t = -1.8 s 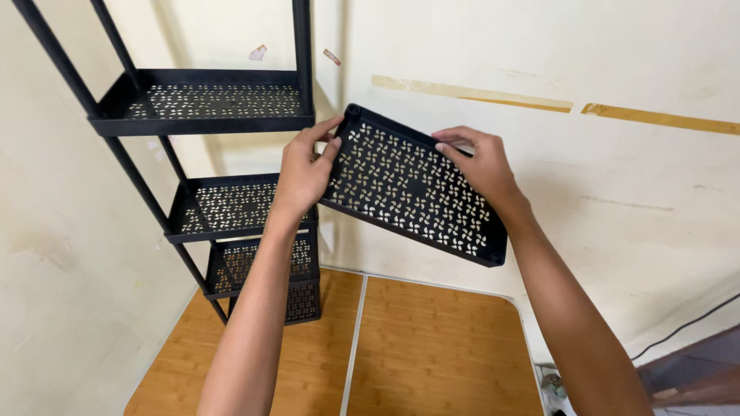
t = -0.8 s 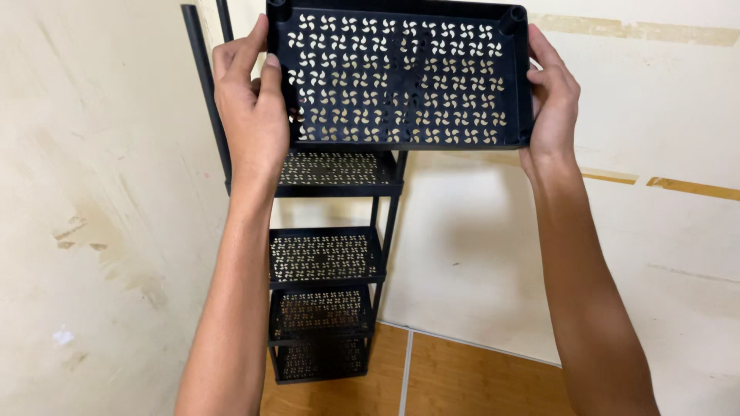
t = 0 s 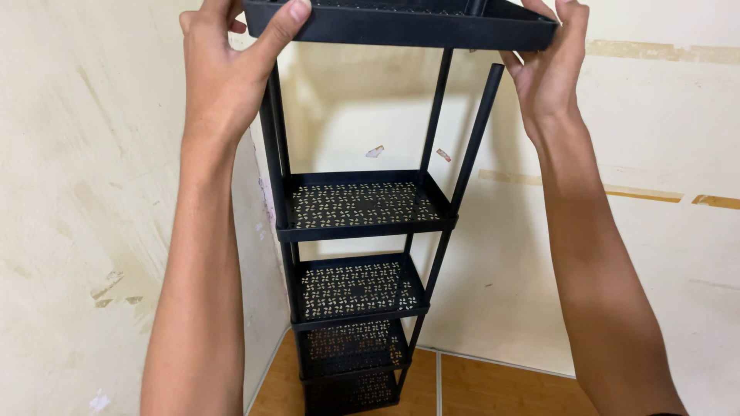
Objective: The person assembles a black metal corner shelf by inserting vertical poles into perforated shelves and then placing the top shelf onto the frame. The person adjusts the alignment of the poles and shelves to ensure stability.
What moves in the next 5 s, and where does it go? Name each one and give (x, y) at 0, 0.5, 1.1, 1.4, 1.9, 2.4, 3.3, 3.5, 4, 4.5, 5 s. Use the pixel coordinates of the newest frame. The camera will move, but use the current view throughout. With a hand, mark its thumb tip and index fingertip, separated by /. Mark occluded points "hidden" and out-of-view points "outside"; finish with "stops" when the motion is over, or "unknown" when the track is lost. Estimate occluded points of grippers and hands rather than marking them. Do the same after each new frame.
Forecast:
black perforated shelf tray: (399, 18) (380, 20) (377, 26) (379, 29) (371, 35) (375, 33) (382, 30) (384, 32) (371, 22) (367, 26) (370, 28)
black tiered shelf frame with poles: (356, 290) (356, 290) (356, 290) (356, 290) (356, 290) (355, 288) (355, 287) (353, 286) (352, 282) (350, 281) (346, 279)
left hand: (305, 24)/outside (276, 0)/outside (279, 12)/(254, 1) (284, 19)/(274, 17) (272, 21)/(262, 18) (276, 94)/(213, 12) (259, 93)/(239, 13) (259, 84)/(244, 7) (262, 78)/(213, 16) (264, 75)/(217, 23) (248, 64)/(250, 5)
right hand: (573, 1)/outside (521, 23)/(499, 10) (517, 28)/(495, 9) (518, 31)/(496, 10) (512, 43)/(489, 14) (469, 98)/(502, 21) (486, 96)/(499, 26) (480, 89)/(509, 12) (468, 63)/(453, 8) (479, 75)/(447, 15) (475, 72)/(493, 8)

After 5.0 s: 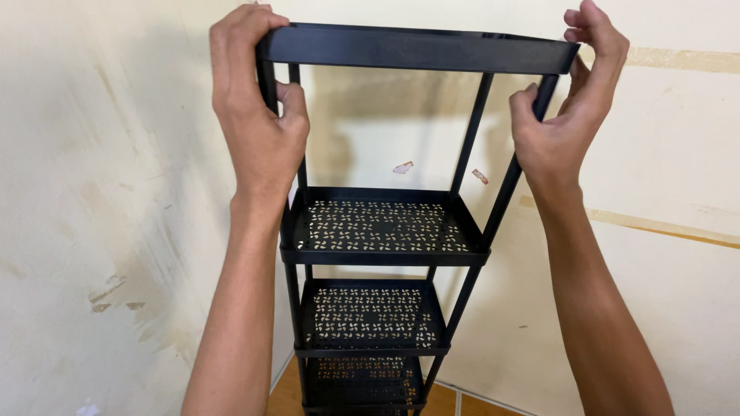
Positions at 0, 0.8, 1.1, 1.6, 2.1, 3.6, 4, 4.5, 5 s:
black perforated shelf tray: (416, 49) (399, 50) (403, 55) (409, 44) (444, 48) (453, 56) (421, 57) (375, 58) (412, 54)
black tiered shelf frame with poles: (371, 317) (360, 317) (367, 323) (407, 342) (431, 361) (417, 390) (406, 393) (380, 401) (387, 408)
left hand: (277, 89)/(281, 25) (395, 80)/(415, 46) (438, 86)/(423, 44) (487, 100)/(526, 32) (353, 94)/outside (346, 127)/outside (291, 109)/outside (251, 99)/(234, 10) (322, 111)/(302, 12)
right hand: (535, 97)/(568, 26) (522, 121)/(556, 56) (521, 122)/(556, 52) (524, 121)/(571, 49) (556, 114)/(585, 43) (364, 164)/(445, 38) (349, 161)/(444, 44) (395, 158)/(453, 43) (473, 114)/(503, 56)

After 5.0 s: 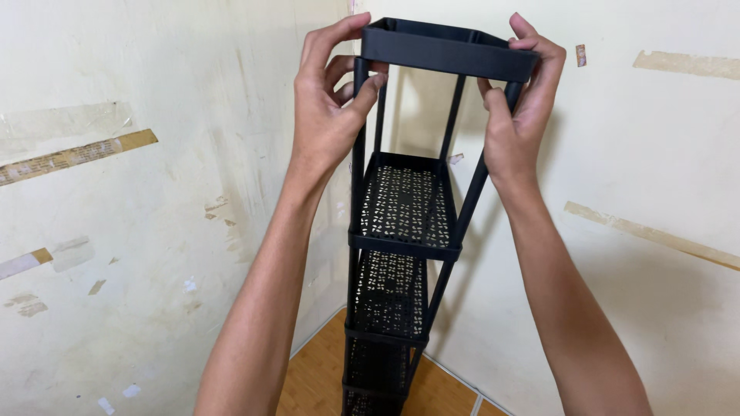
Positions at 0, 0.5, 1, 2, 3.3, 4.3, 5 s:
black perforated shelf tray: (442, 49) (457, 43) (474, 45) (466, 52) (464, 55) (468, 52) (470, 51)
black tiered shelf frame with poles: (388, 292) (397, 297) (423, 292) (422, 295) (394, 271) (417, 292) (416, 280)
left hand: (377, 83)/(370, 19) (419, 79)/(417, 29) (494, 94)/(480, 41) (396, 108)/(409, 35) (379, 99)/(351, 23) (351, 103)/(360, 35) (366, 83)/(360, 32)
right hand: (492, 97)/(511, 53) (526, 87)/(547, 46) (503, 93)/(514, 42) (543, 87)/(524, 41) (452, 79)/(450, 53) (557, 104)/(583, 53) (556, 103)/(589, 59)

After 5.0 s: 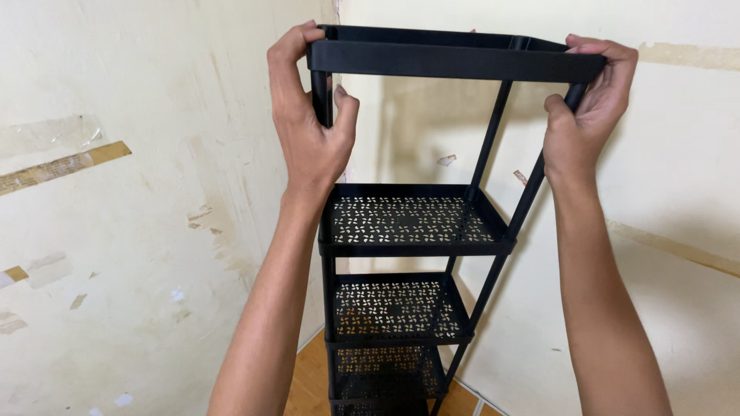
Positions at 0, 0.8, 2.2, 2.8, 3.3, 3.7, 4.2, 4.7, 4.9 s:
black tiered shelf frame with poles: (397, 309) (417, 343) (418, 342) (418, 334) (425, 324) (418, 319) (418, 326) (418, 335) (414, 336)
left hand: (331, 95)/(315, 41) (322, 32)/(302, 70) (335, 129)/(340, 160) (334, 129)/(338, 161) (323, 112)/(326, 27) (319, 120)/(323, 44) (319, 122)/(324, 51) (316, 117)/(323, 46) (316, 117)/(321, 42)
right hand: (550, 105)/(583, 56) (602, 44)/(571, 64) (583, 127)/(544, 132) (551, 136)/(551, 140) (561, 97)/(578, 41) (553, 99)/(572, 59) stops

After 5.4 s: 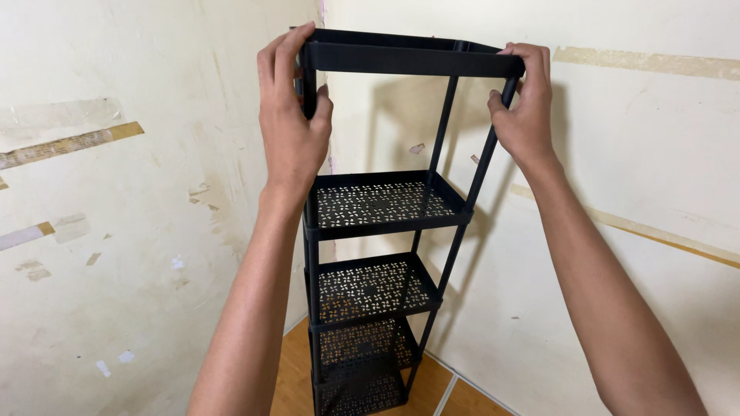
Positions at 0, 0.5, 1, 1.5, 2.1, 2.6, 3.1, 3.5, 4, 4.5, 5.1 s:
black tiered shelf frame with poles: (371, 290) (378, 295) (381, 291) (377, 282) (387, 274) (378, 282) (369, 285) (361, 289) (360, 283) (356, 287) (348, 277)
left hand: (317, 89)/(307, 30) (303, 78)/(284, 24) (301, 32)/(312, 80) (290, 27)/(284, 89) (280, 28)/(283, 88) (297, 40)/(291, 68) (294, 31)/(283, 92) (287, 43)/(300, 91) (297, 66)/(314, 114) (288, 58)/(295, 115) (297, 99)/(303, 29)
right hand: (494, 93)/(500, 52) (504, 88)/(493, 63) (501, 80)/(500, 62) (504, 78)/(504, 60) (511, 82)/(501, 57) (539, 44)/(507, 73) (534, 44)/(531, 92) (527, 47)/(516, 80) (398, 54)/(401, 51) (386, 66)/(403, 52) (383, 77)/(396, 46)

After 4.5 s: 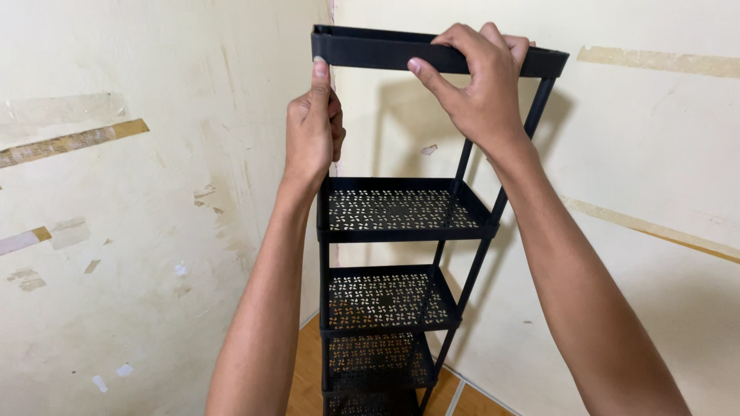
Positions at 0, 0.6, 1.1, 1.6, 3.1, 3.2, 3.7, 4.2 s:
black tiered shelf frame with poles: (387, 299) (380, 289) (395, 288) (421, 289) (391, 282) (391, 282) (368, 265) (365, 256)
left hand: (317, 61)/(320, 118) (322, 102)/(335, 30) (321, 101)/(337, 36) (325, 96)/(343, 34) (291, 98)/(310, 107) (292, 66)/(301, 55) (300, 7)/(331, 26) (296, 26)/(322, 35)
right hand: (415, 69)/(433, 55) (411, 81)/(426, 49) (533, 98)/(532, 49) (538, 108)/(541, 48) (553, 134)/(524, 134) (576, 95)/(569, 86) (412, 24)/(407, 43) (451, 25)/(440, 44)

